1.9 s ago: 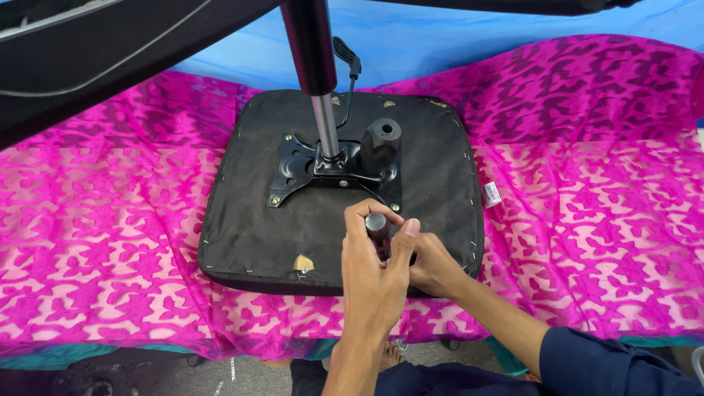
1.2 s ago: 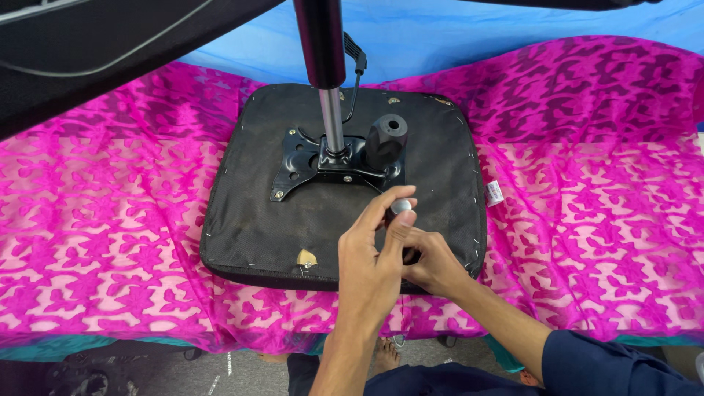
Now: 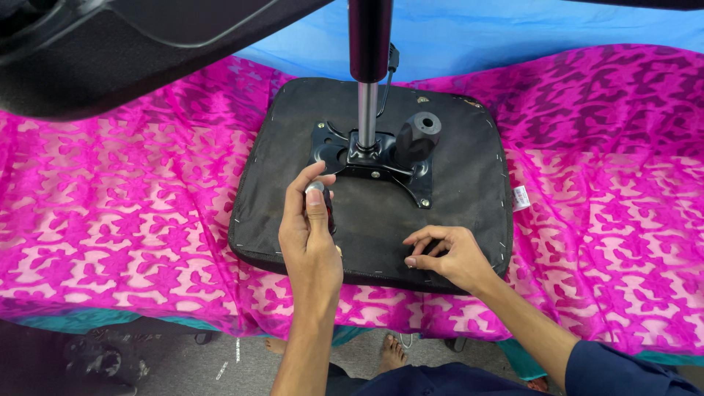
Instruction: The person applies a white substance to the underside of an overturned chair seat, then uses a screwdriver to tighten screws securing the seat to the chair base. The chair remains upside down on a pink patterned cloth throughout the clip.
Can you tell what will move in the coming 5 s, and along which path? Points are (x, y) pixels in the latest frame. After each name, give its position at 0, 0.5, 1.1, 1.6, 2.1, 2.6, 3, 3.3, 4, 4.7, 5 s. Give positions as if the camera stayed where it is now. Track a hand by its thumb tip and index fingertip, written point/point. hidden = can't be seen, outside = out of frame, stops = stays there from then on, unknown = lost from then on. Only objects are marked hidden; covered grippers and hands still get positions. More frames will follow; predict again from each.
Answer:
red and black screwdriver: (327, 211) (325, 213) (324, 215) (327, 214) (320, 223) (316, 198) (349, 219) (363, 225) (327, 212) (326, 191) (328, 181)
left hand: (314, 187)/(326, 167) (313, 192)/(324, 170) (305, 194)/(330, 185) (334, 172)/(345, 223) (322, 168)/(309, 216) (323, 157)/(341, 188) (355, 176)/(367, 230) (391, 195)/(380, 243) (363, 188)/(344, 200) (344, 155)/(348, 205) (343, 151)/(344, 178)

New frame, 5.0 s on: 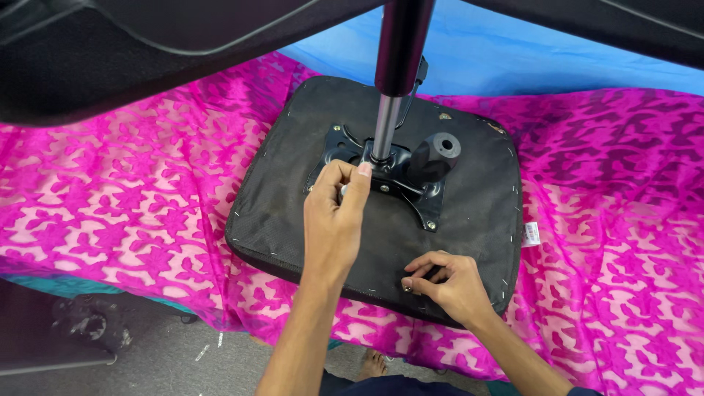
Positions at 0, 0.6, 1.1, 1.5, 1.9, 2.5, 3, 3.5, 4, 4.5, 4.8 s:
red and black screwdriver: (342, 196) (316, 213) (294, 215) (340, 231) (323, 221) (318, 236) (304, 224) (360, 250) (412, 281) (473, 249) (549, 270)
left hand: (362, 167)/(359, 194) (318, 172)/(340, 217) (292, 171)/(317, 198) (357, 184)/(367, 241) (344, 178)/(355, 210) (338, 189)/(324, 243) (318, 185)/(334, 205) (376, 212)/(382, 257) (449, 257)/(438, 278) (565, 256)/(542, 269) (544, 236)/(551, 233)
right hand: (406, 283)/(408, 271) (405, 285)/(408, 273) (405, 282)/(407, 271) (407, 285)/(409, 273) (407, 283)/(409, 272) (406, 280)/(408, 271) (406, 281)/(409, 270) (409, 280)/(413, 268) (427, 271)/(420, 264) (505, 228)/(463, 248) (541, 239)/(514, 248)

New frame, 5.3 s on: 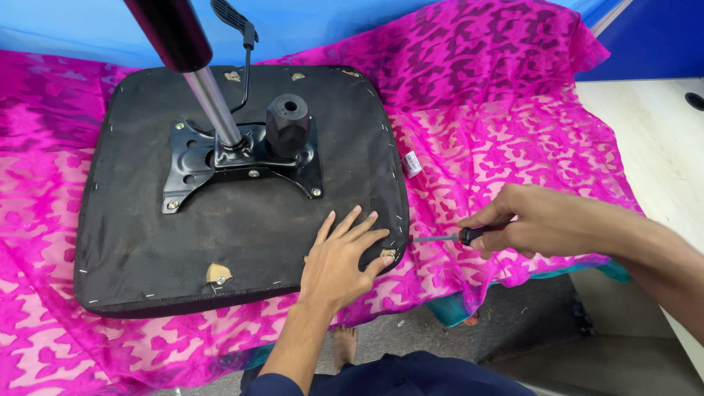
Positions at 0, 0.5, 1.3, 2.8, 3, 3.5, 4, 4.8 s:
red and black screwdriver: (471, 235) (453, 247) (432, 241) (442, 242) (425, 218) (365, 245) (361, 243) (337, 240)
left hand: (392, 263)/(386, 234) (392, 267)/(390, 243) (391, 269)/(389, 244) (388, 268)/(382, 236) (355, 255)/(345, 230) (326, 268)/(322, 261) stops
right hand: (487, 248)/(474, 242) (451, 261)/(446, 257) (468, 239)/(410, 234) (442, 250)/(440, 233) (429, 232)/(422, 211) (387, 256)/(361, 239) (385, 248)/(361, 243) (343, 253)/(323, 225)

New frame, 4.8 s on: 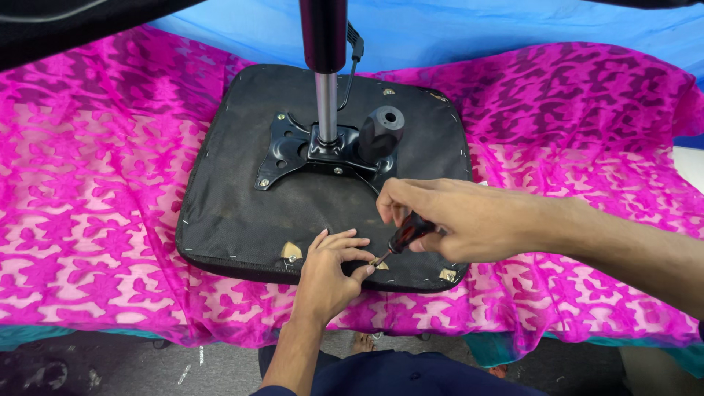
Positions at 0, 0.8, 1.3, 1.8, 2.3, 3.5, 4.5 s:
red and black screwdriver: (403, 238) (390, 223) (380, 226) (390, 227) (407, 223) (440, 176) (411, 162)
left hand: (370, 271)/(372, 260) (379, 267)/(375, 258) (381, 271)/(376, 260) (376, 264)/(381, 258) (384, 265)/(380, 253) (360, 242)/(362, 226) (358, 235)/(360, 224)
right hand: (406, 250)/(391, 223) (382, 230)/(399, 215) (362, 243)/(378, 212) (396, 241)/(381, 213) (391, 217)/(444, 215) (444, 183)/(444, 161) (414, 155)/(419, 152)

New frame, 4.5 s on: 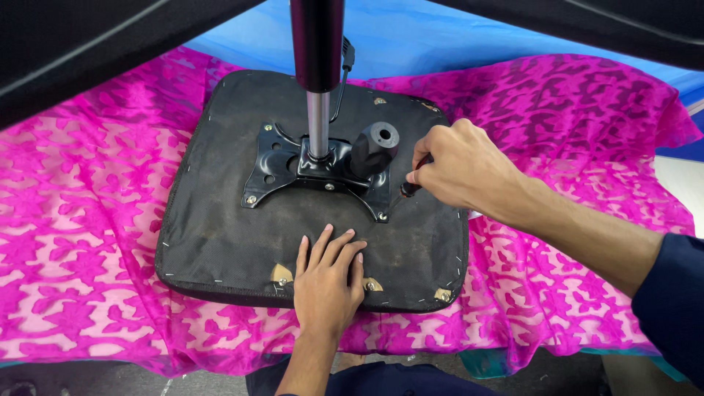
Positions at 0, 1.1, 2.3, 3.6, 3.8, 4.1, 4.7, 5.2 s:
red and black screwdriver: (414, 183) (428, 115) (426, 110) (407, 91) (412, 90) (410, 84) (409, 90) (398, 89)
left hand: (358, 256)/(360, 244) (359, 256)/(359, 248) (359, 256)/(360, 248) (369, 213)/(364, 201) (368, 215)/(366, 203) (367, 222)/(368, 211) stops
right hand: (417, 176)/(422, 172) (432, 113)/(431, 104) (432, 108)/(427, 99) (399, 71)/(395, 62) (397, 66)/(402, 59) (402, 72)/(397, 59) (395, 56)/(402, 57) (382, 76)/(404, 71)

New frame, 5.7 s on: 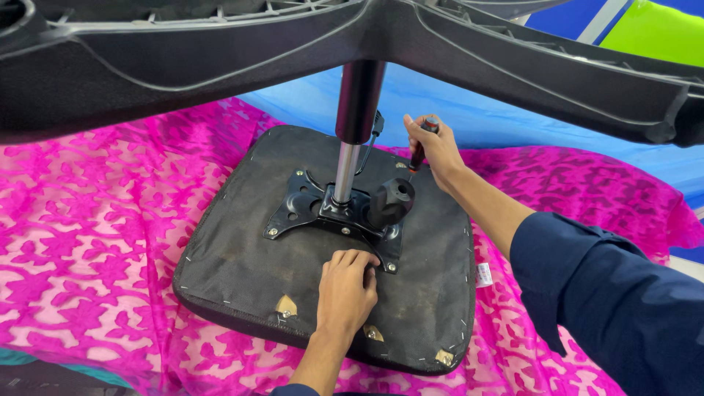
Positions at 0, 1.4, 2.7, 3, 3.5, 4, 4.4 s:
red and black screwdriver: (419, 152) (458, 187) (463, 236) (501, 217) (515, 178) (477, 151) (469, 155)
left hand: (371, 271)/(376, 263) (378, 243)/(379, 228) (454, 256)/(450, 233) (456, 255)/(458, 241) (469, 247)/(467, 234) (468, 263)/(462, 246) (423, 259)/(427, 237)
right hand: (406, 120)/(416, 131) (442, 165)/(476, 181) (456, 234)/(470, 217) (497, 215)/(514, 198) (518, 175)/(527, 160) (477, 153)/(482, 138) (469, 157)/(470, 142)

